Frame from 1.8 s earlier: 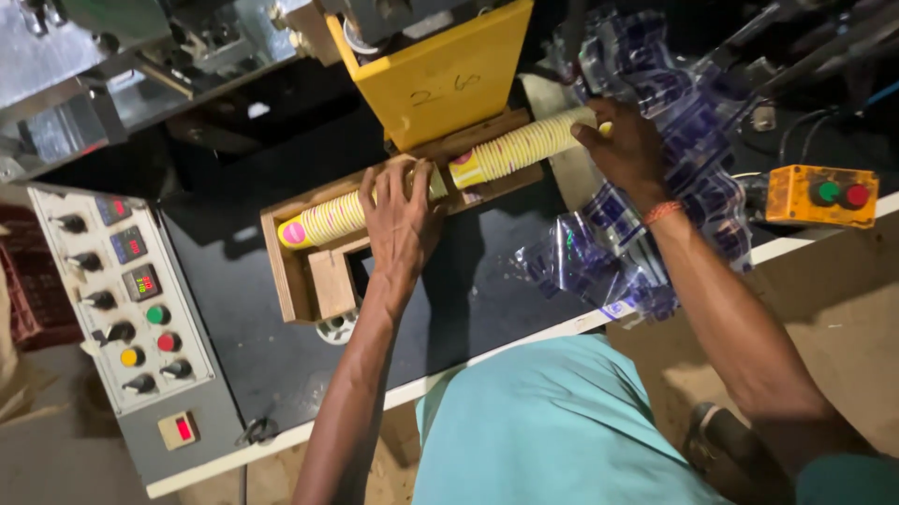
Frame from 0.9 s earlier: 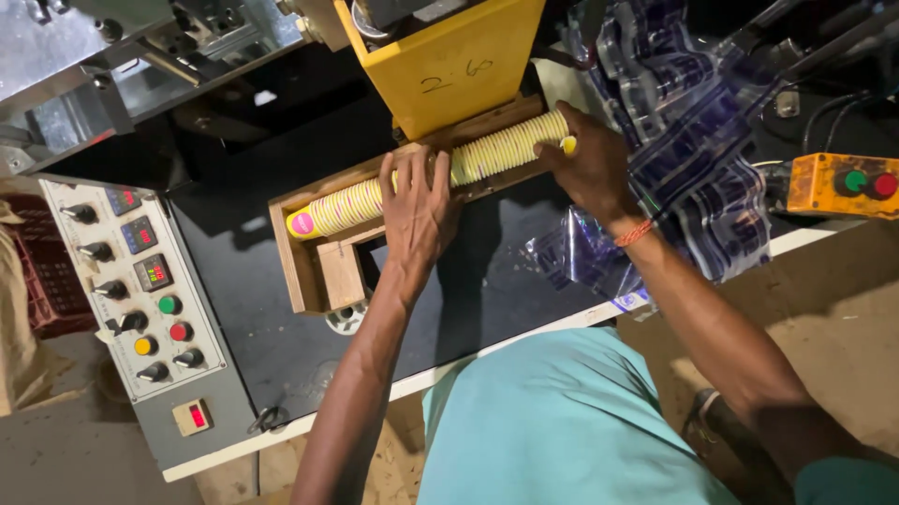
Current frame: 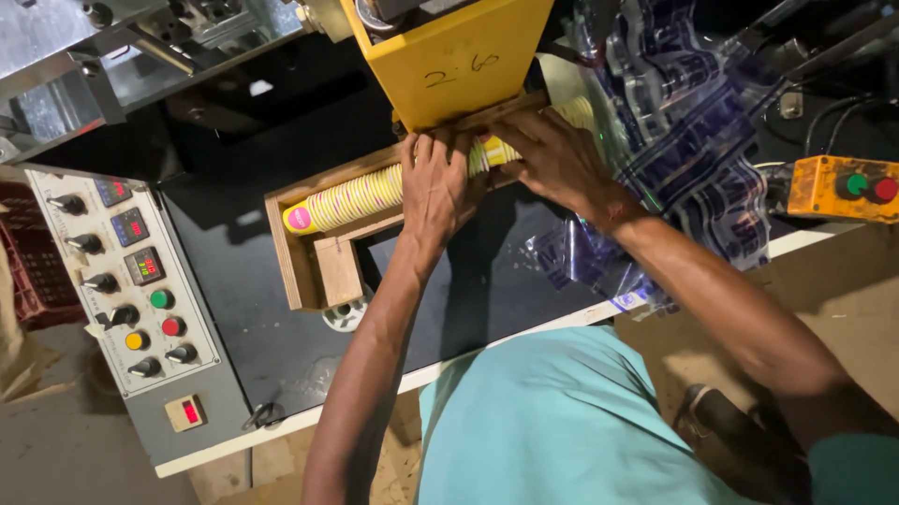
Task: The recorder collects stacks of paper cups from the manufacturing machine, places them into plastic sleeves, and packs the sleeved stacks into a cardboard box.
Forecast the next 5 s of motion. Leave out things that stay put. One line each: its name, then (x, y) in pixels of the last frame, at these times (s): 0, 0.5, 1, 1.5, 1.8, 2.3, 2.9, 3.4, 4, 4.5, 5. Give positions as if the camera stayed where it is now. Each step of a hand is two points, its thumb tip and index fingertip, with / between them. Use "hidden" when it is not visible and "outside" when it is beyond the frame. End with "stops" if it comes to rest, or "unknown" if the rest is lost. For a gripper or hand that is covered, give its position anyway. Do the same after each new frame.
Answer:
short stack of yellow paper cups: (534, 135) (534, 134) (554, 127) (553, 125) (553, 125) (553, 125) (556, 125) (512, 143) (517, 141) (511, 147) (522, 137)
crushed yellow paper cups: hidden hidden hidden (528, 192) (574, 320) (660, 222) (626, 116) (579, 145) hidden hidden hidden
left hand: (480, 171)/(468, 131) (480, 187)/(463, 141) (486, 194)/(472, 152) (478, 203)/(478, 163) (470, 179)/(465, 155) (479, 179)/(464, 145) (498, 167)/(492, 126) (445, 198)/(423, 147) (432, 220)/(383, 170) (462, 192)/(429, 142) (479, 177)/(467, 133)
right hand: (502, 171)/(490, 125) (494, 172)/(482, 132) (507, 176)/(503, 139) (509, 186)/(507, 187) (551, 314)/(562, 308) (662, 178)/(660, 171) (588, 123)/(594, 104) (548, 125)/(543, 128) (510, 181)/(486, 136) (507, 172)/(482, 130) (500, 175)/(477, 128)

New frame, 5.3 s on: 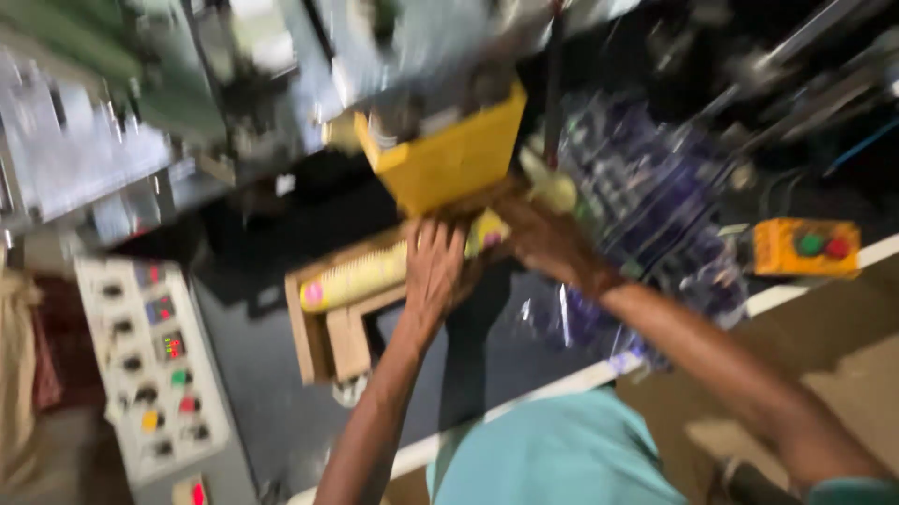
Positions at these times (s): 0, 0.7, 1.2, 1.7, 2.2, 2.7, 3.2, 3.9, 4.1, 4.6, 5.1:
short stack of yellow paper cups: (523, 213) (532, 217) (529, 216) (529, 216) (529, 216) (524, 218) (519, 224) (499, 229) (500, 230) (501, 236) (482, 249)
crushed yellow paper cups: hidden hidden (495, 270) (546, 406) (620, 288) (583, 225) (576, 224) (551, 214) (575, 224) (549, 231) (524, 238)
left hand: (478, 258)/(463, 222) (476, 265)/(458, 241) (471, 273)/(459, 241) (472, 265)/(455, 241) (445, 282)/(429, 253) (448, 274)/(435, 235) (448, 272)/(433, 234) (434, 285)/(410, 249) (395, 333)/(364, 306) (420, 310)/(366, 270) (419, 296)/(395, 257)
right hand: (505, 253)/(486, 214) (501, 255)/(492, 226) (471, 258)/(473, 266) (525, 385)/(510, 377) (604, 265)/(608, 227) (564, 199)/(561, 194) (562, 197)/(555, 195) (527, 203)/(530, 194) (546, 222)/(552, 198) (497, 264)/(467, 235) (509, 244)/(497, 213)

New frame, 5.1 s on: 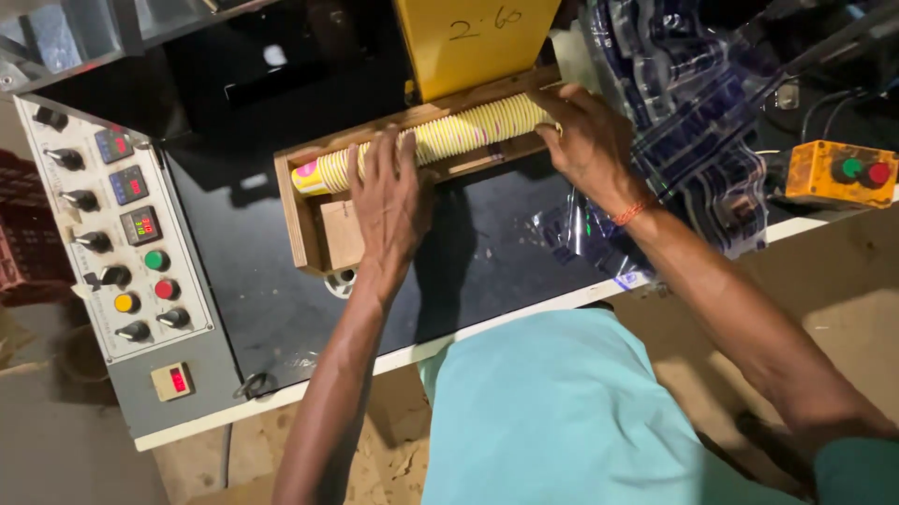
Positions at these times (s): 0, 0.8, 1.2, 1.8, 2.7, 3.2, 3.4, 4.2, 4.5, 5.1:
short stack of yellow paper cups: (517, 115) (533, 103) (551, 100) (519, 182) (416, 212) stops
crushed yellow paper cups: (551, 129) (569, 127) (578, 126) (584, 214) (585, 446) outside (791, 362) hidden hidden hidden
clear plastic sleeve with blue print: (590, 238) (590, 238) (590, 238) (590, 238) (590, 238) (592, 239) (592, 239) (595, 240) (593, 230) (630, 231)
left hand: (430, 181)/(408, 130) (490, 151)/(471, 112) (505, 139)/(497, 110) (471, 211)/(470, 172) (621, 459)/(653, 394) (422, 355)/(429, 316) (380, 347)/(384, 321) (533, 291)/(533, 260) (550, 247)/(535, 227) (606, 245)/(626, 196)
right hand: (538, 127)/(531, 85) (506, 141)/(491, 94) (552, 129)/(559, 71) (566, 205)/(558, 169) (631, 420)/(619, 414) outside outside/(898, 416) (625, 272)/(635, 253) (646, 220)/(641, 216) (660, 228)/(647, 213)

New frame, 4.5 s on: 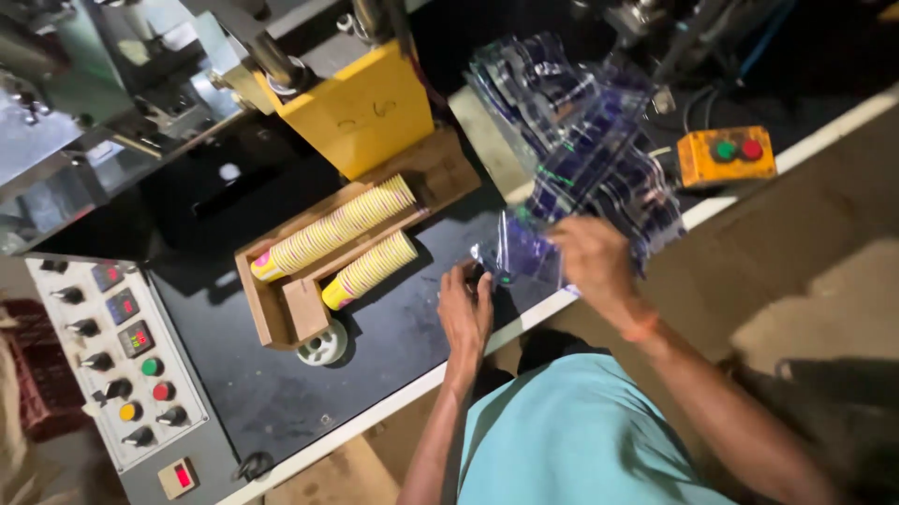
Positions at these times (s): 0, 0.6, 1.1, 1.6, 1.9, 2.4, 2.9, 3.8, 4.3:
clear plastic sleeve with blue print: (523, 252) (549, 247) (569, 183) (480, 307) (428, 357) (417, 439) (480, 350) (414, 438) (383, 455)
left hand: (490, 276)/(474, 262) (536, 264)/(538, 218) (500, 259)/(492, 237) (402, 347)/(383, 317) (326, 421)/(309, 364) (378, 452)/(388, 372) (425, 459)/(453, 406) (389, 422)/(391, 433) (381, 489)/(377, 482)
right hand: (556, 235)/(551, 233) (567, 239)/(550, 229) (692, 112)/(661, 97) (574, 236)/(547, 226) (523, 332)/(498, 314) (463, 471)/(451, 375) (509, 267)/(522, 262) (447, 443)/(436, 414) (379, 469)/(360, 434)

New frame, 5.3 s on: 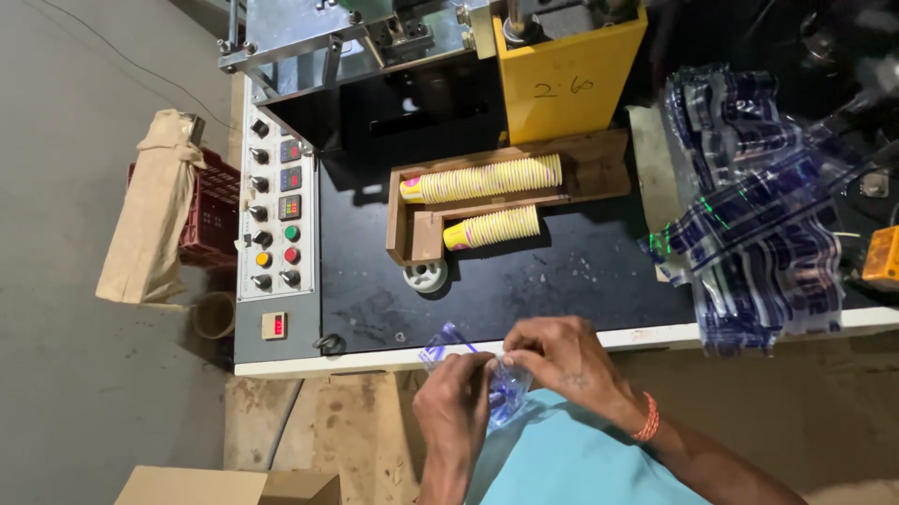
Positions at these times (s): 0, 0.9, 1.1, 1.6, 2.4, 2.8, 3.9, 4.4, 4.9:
long stack of yellow paper cups: (482, 180) (482, 180) (482, 180) (475, 181) (492, 283) (459, 434) outside outside (398, 494)
clear plastic sleeve with blue print: (485, 376) (465, 352) (463, 324) (432, 295) (392, 297) (378, 384) (357, 365) (349, 354) (348, 349)
left hand: (487, 363)/(485, 355) (435, 327)/(440, 329) (426, 294)/(435, 298) (426, 202)/(402, 170) (425, 222)/(428, 169) (416, 349)/(421, 313) (353, 371)/(351, 365) (341, 396)/(338, 379) (338, 371)/(338, 371)
right hand: (508, 357)/(509, 346) (494, 352)/(492, 350) (504, 348)/(494, 340) (547, 187)/(530, 138) (539, 386)/(532, 331) (458, 391)/(462, 323) (366, 441)/(372, 388) (358, 437)/(369, 374) (355, 432)/(374, 385)

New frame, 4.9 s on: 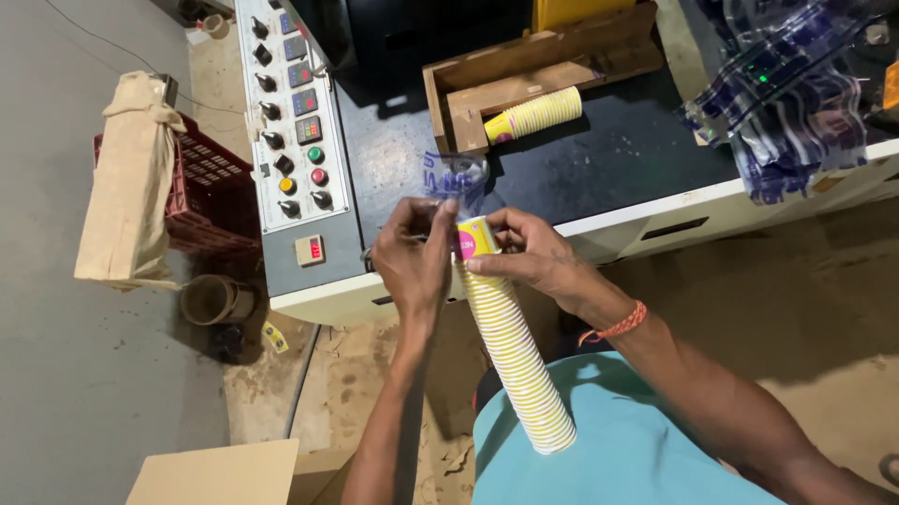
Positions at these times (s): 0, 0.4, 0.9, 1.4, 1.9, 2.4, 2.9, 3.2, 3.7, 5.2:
long stack of yellow paper cups: (514, 339) (520, 338) (524, 330) (525, 337) (526, 329) (469, 374) (445, 407) (397, 423) (391, 367) (534, 396)
clear plastic sleeve with blue print: (455, 185) (460, 175) (454, 180) (466, 189) (481, 218) (459, 365) (447, 406) (402, 427) (389, 366) (534, 395)
left hand: (450, 204)/(445, 212) (452, 218)/(454, 203) (465, 244)/(461, 225) (461, 230)/(463, 215) (484, 272)/(484, 271) (494, 451)/(491, 443) (439, 432)/(445, 435) (361, 414)/(367, 413) (410, 346)/(410, 344) (488, 382)/(479, 389)
right hand: (476, 264)/(474, 234) (477, 259)/(475, 246) (494, 244)/(497, 234) (482, 258)/(493, 241) (530, 244)/(533, 244) (549, 403)/(545, 398) (453, 398)/(472, 385) (390, 381)/(419, 368) (421, 336)/(424, 325) (513, 357)/(517, 351)

